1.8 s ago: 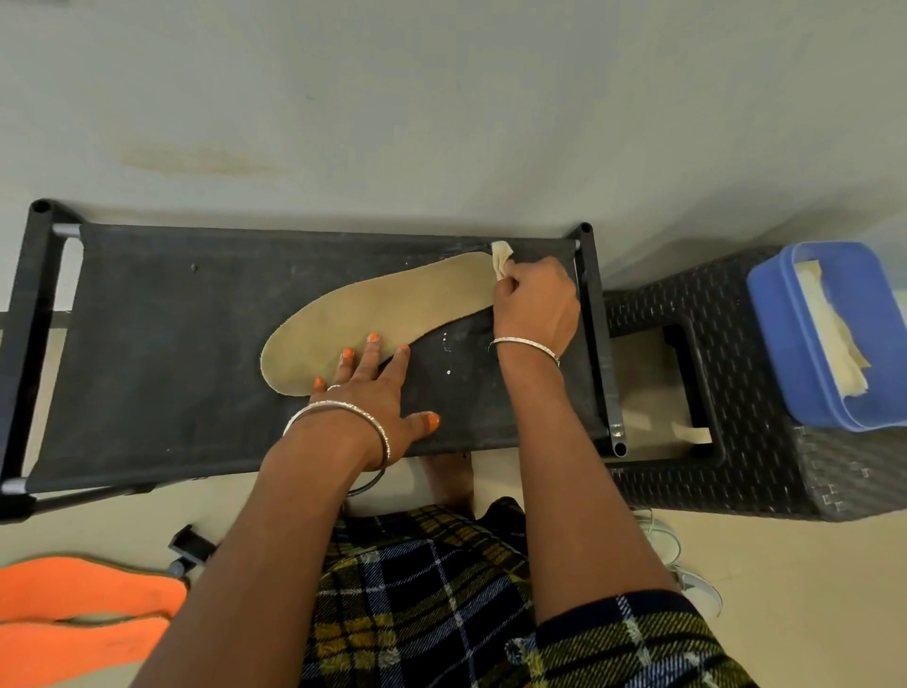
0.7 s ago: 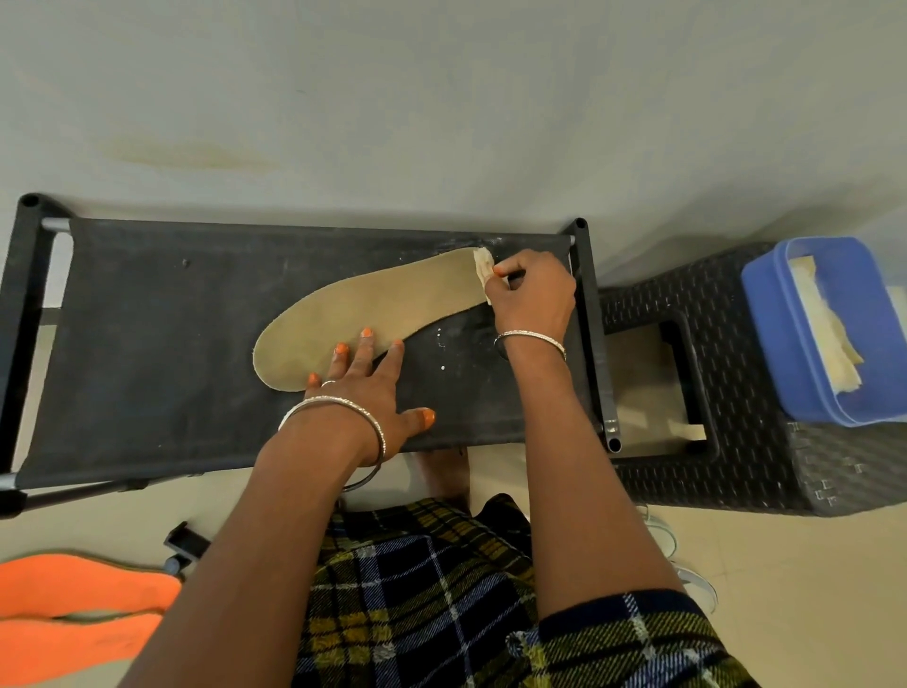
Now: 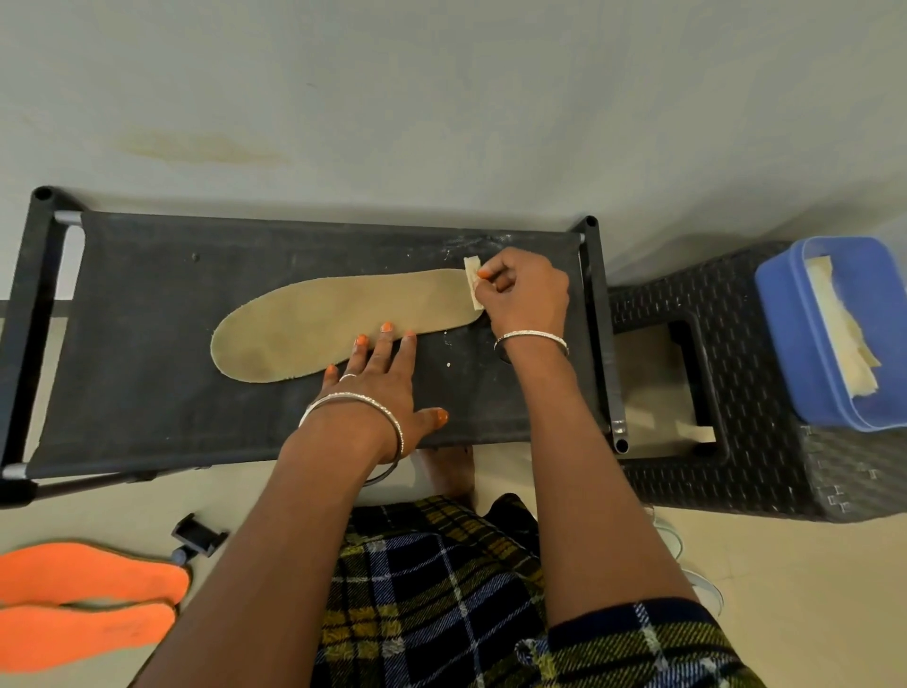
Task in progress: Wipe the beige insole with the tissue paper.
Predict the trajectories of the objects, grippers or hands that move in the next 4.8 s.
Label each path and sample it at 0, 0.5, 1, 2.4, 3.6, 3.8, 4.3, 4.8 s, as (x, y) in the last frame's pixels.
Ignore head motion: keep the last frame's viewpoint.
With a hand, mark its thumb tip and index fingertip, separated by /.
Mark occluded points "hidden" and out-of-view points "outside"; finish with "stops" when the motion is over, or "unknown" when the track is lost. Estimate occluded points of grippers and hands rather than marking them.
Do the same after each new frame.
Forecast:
plain beige insole: (343, 319) (345, 318) (346, 318) (353, 316) (359, 317) (362, 317) (337, 329) (410, 296)
folded tissue paper: (473, 281) (480, 292) (474, 317) (392, 296) (415, 291) (388, 286) (324, 306) (305, 307)
left hand: (438, 407)/(409, 326) (437, 405)/(408, 324) (437, 403)/(408, 322) (417, 429)/(380, 337) (394, 448)/(342, 358) (388, 447)/(338, 360) (390, 444)/(340, 358) (392, 443)/(344, 355)
right hand: (482, 285)/(479, 278) (484, 295)/(481, 289) (480, 316)/(480, 309) (403, 294)/(393, 289) (428, 289)/(422, 286) (408, 293)/(403, 288) (347, 305)/(333, 303) (322, 308)/(317, 307)

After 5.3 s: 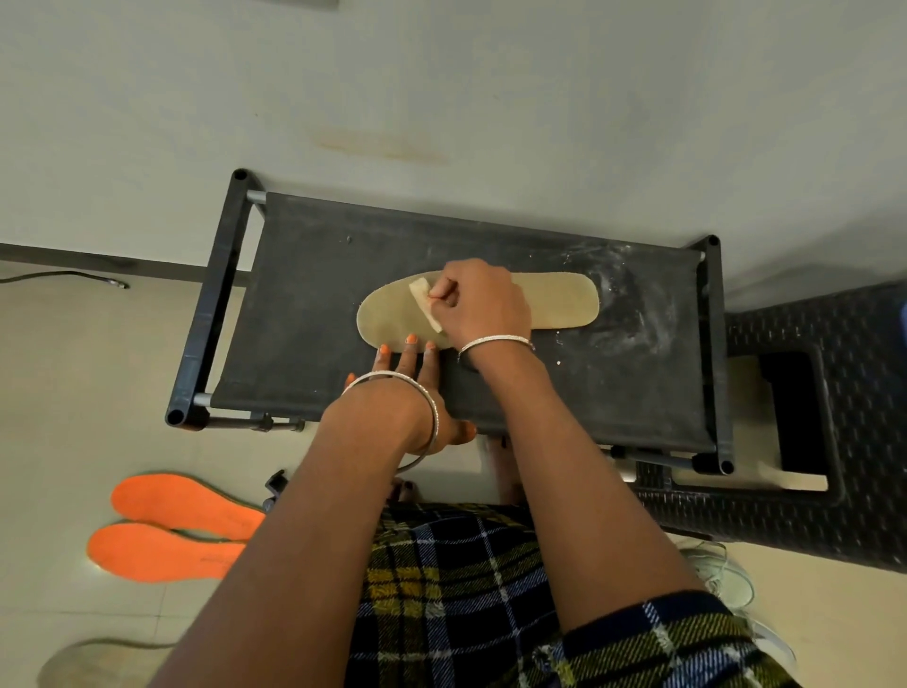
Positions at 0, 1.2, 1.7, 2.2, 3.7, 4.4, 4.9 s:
plain beige insole: (432, 323) (443, 298) (436, 299) (432, 293) (23, 651) (134, 593) (134, 593)
beige insole with white streaks: (102, 665) (102, 665) (102, 665) (102, 665) (102, 665) (108, 656) (127, 646)
folded tissue paper: (424, 301) (630, 248) (635, 243) (633, 213) outside outside outside
left hand: (468, 424)/(429, 341) (526, 336)/(508, 309) (556, 308)/(538, 298) (559, 285)/(547, 284) outside (180, 634)/(174, 625) (176, 647)/(181, 637)
right hand: (439, 293)/(433, 294) (638, 251)/(640, 245) (639, 245)/(645, 241) (632, 217)/(643, 215) outside outside outside

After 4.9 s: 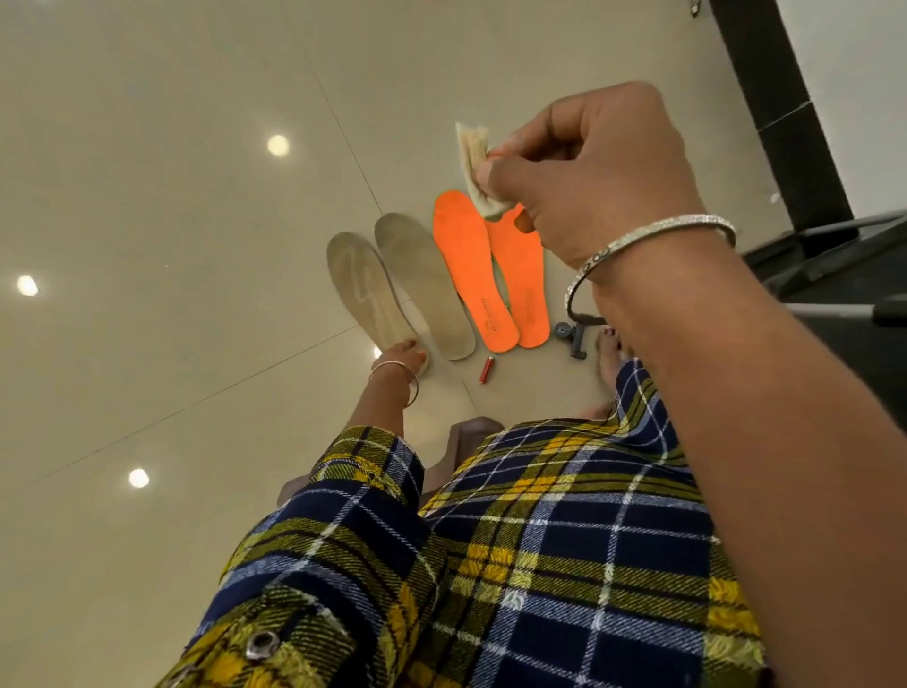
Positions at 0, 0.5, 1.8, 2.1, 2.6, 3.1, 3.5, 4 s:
beige insole with white streaks: (373, 298) (372, 291) outside outside outside outside outside outside
folded tissue paper: (478, 169) (471, 160) hidden hidden outside outside outside outside
left hand: (421, 354)/(415, 344) (412, 347)/(404, 347) outside outside outside outside outside outside

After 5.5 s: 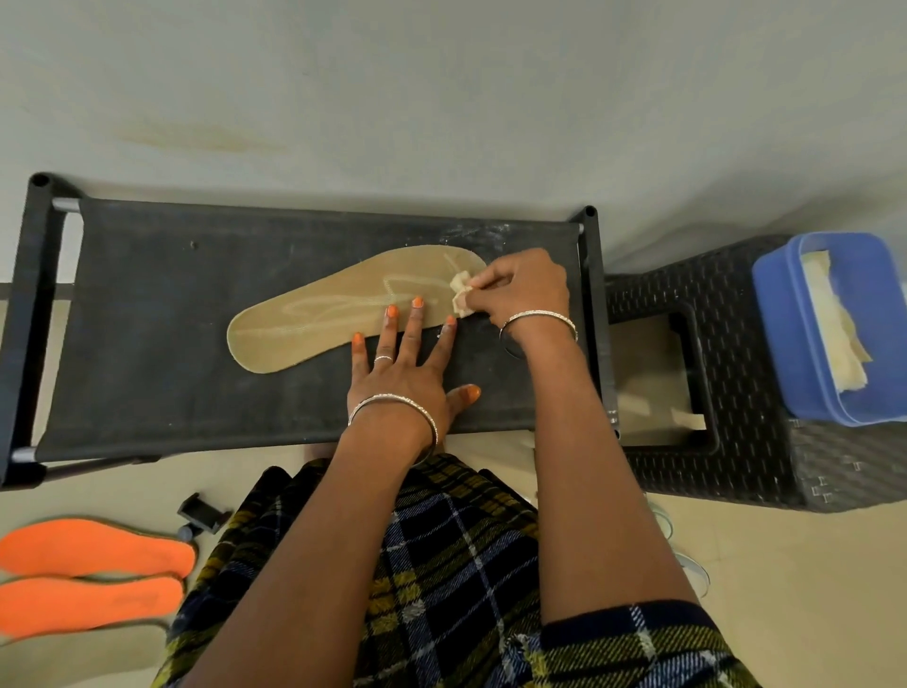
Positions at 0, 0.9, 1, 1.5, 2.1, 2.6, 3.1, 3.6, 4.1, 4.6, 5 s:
folded tissue paper: (462, 294) (468, 283) (475, 275) (463, 303) (461, 308) (474, 285) (479, 270) (451, 296) (455, 288) (477, 272) (474, 271)
left hand: (473, 382)/(451, 313) (461, 402)/(431, 314) (461, 401)/(430, 313) (458, 398)/(430, 313) (458, 395)/(430, 310) stops
right hand: (459, 300)/(467, 286) (467, 289)/(470, 281) (474, 281)/(477, 271) (461, 307)/(470, 294) (455, 312)/(467, 296) (470, 291)/(475, 279) (475, 271)/(480, 260) (452, 300)/(458, 287) (454, 293)/(462, 283) (478, 272)/(481, 259) (473, 270)/(474, 259)

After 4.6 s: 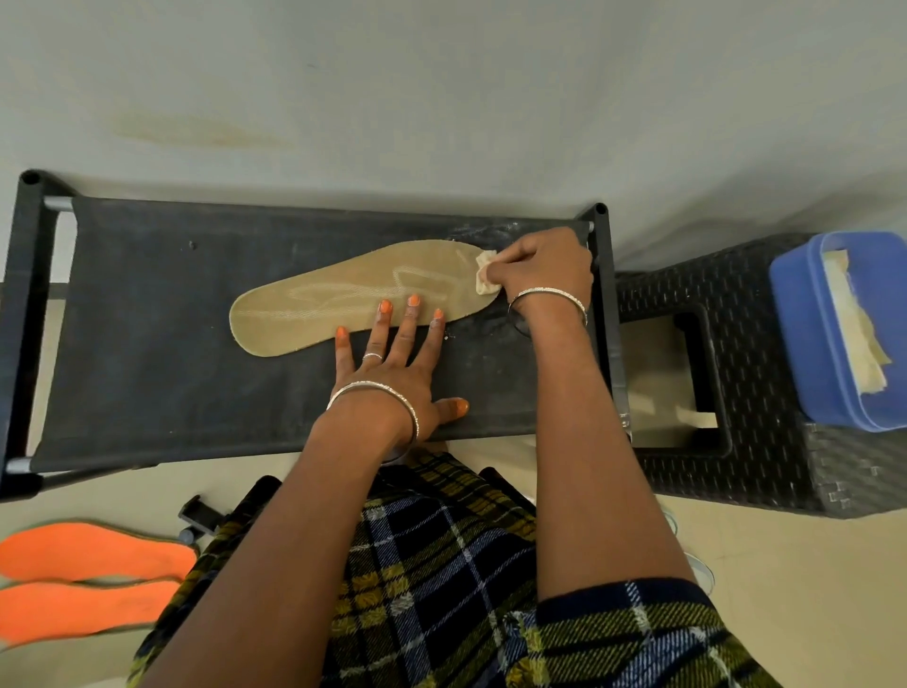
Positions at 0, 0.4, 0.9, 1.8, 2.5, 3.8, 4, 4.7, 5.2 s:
folded tissue paper: (485, 272) (481, 271) (482, 268) (460, 263) (482, 270) (477, 262) (462, 250) (478, 259) (456, 257)
right hand: (486, 272)/(489, 259) (480, 270)/(481, 259) (490, 261)/(488, 255) (462, 258)/(460, 249) (487, 261)/(491, 252) (486, 251)/(493, 244) (465, 246)/(466, 239) (482, 248)/(492, 237) (460, 253)/(463, 239)

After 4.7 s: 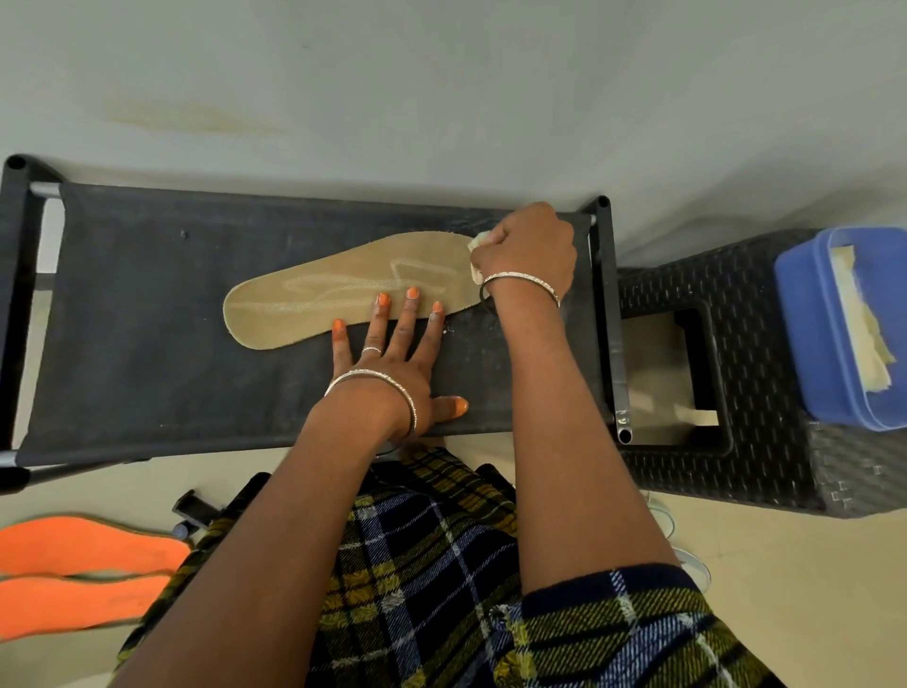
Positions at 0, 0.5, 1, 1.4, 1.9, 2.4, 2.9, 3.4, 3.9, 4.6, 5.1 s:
folded tissue paper: (478, 252) (456, 250) (458, 248) (465, 248) (491, 268) (483, 281) (488, 277) (478, 257) (462, 266) (472, 255) (468, 257)
left hand: (463, 400)/(438, 304) (462, 399)/(439, 303) (463, 398)/(440, 302) (462, 399)/(439, 303) (460, 399)/(439, 304) (456, 430)/(442, 316) (460, 413)/(445, 317) (464, 386)/(444, 307) (455, 399)/(430, 306) (449, 400)/(426, 302) (445, 401)/(418, 300)
right hand: (482, 241)/(493, 229) (459, 246)/(463, 232) (460, 245)/(464, 235) (468, 245)/(475, 233) (489, 259)/(507, 244) (471, 284)/(488, 264) (485, 278)/(493, 264) (476, 259)/(474, 246) (462, 272)/(458, 259) (474, 255)/(472, 244) (468, 262)/(471, 252)

